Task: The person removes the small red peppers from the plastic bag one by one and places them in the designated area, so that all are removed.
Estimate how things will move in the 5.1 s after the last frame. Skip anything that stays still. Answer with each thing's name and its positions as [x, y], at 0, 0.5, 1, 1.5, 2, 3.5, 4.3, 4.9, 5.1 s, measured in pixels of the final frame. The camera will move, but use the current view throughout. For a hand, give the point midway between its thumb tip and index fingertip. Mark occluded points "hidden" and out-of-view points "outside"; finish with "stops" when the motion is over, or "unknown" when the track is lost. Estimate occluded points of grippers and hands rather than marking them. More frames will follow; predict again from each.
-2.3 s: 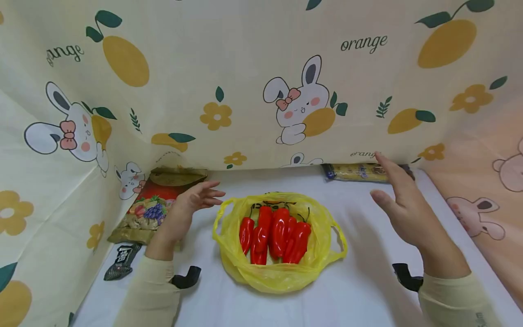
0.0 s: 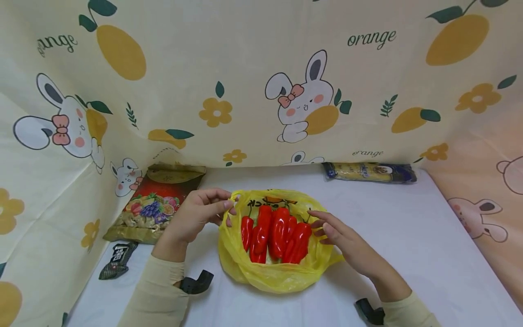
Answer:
red pepper: [301, 241] [300, 243] [299, 237] [309, 227] [343, 207] [360, 223] [358, 222] [351, 224] [351, 224]
right hand: [318, 219] [300, 238] [301, 225] [315, 208] [352, 189] [362, 205] [361, 205] [354, 209] [354, 208]

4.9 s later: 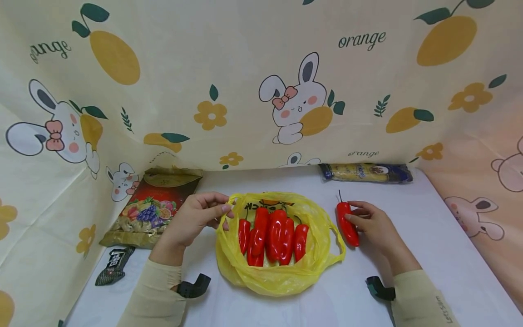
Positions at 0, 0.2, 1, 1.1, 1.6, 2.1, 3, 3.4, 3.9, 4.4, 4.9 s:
red pepper: [277, 233] [277, 233] [277, 233] [277, 233] [277, 233] [277, 233] [277, 233] [277, 229] [285, 240] [298, 234] [331, 209]
right hand: [350, 209] [351, 209] [366, 188] [363, 187] [339, 192] [308, 209] [272, 228] [276, 224] [284, 227] [299, 222] [339, 199]

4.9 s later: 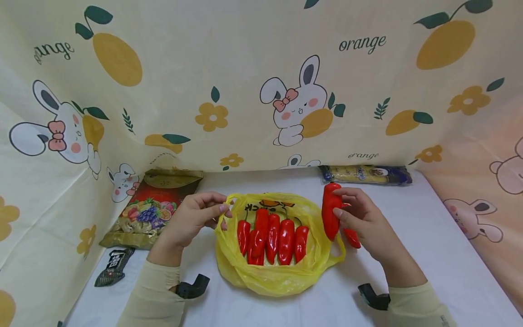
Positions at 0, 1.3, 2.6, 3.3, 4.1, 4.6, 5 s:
red pepper: [331, 211] [373, 217] [360, 226] stops
right hand: [339, 201] [373, 202] [363, 216] [366, 210] [366, 185] [335, 194] [310, 207]

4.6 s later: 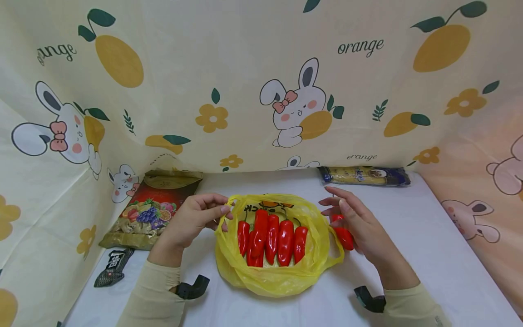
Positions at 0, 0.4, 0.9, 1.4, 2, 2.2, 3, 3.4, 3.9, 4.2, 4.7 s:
red pepper: [260, 233] [260, 233] [260, 233] [260, 233] [260, 233] [261, 233] [260, 235] [256, 234] [258, 233] [264, 239] [274, 244]
right hand: [334, 194] [309, 208] [277, 222] [257, 229] [258, 229] [262, 226] [256, 235] [254, 238] [256, 231] [259, 231] [270, 237]

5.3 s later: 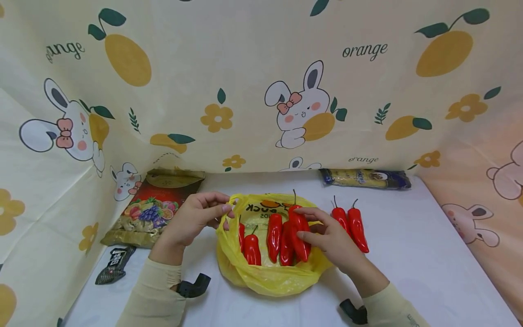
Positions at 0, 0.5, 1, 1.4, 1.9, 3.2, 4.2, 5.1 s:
red pepper: [299, 233] [323, 223] [348, 215] [369, 210] [375, 223] [366, 233] stops
right hand: [301, 221] [327, 209] [354, 199] [374, 196] [379, 209] [369, 220] [375, 204] [328, 207]

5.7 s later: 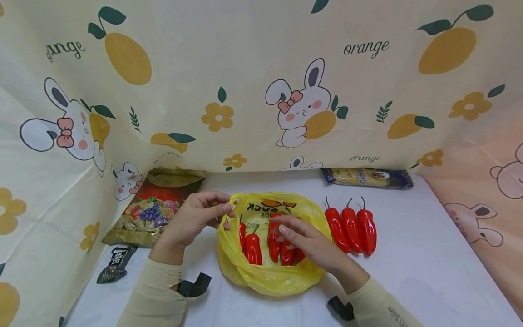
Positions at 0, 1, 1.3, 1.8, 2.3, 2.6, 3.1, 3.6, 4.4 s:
red pepper: [253, 250] [251, 250] [250, 248] [252, 246] [250, 238] [253, 242] [249, 242] [252, 242] [250, 250]
right hand: [280, 226] [249, 250] [249, 246] [250, 241] [256, 226] [250, 233] [247, 244] [251, 242] [251, 253]

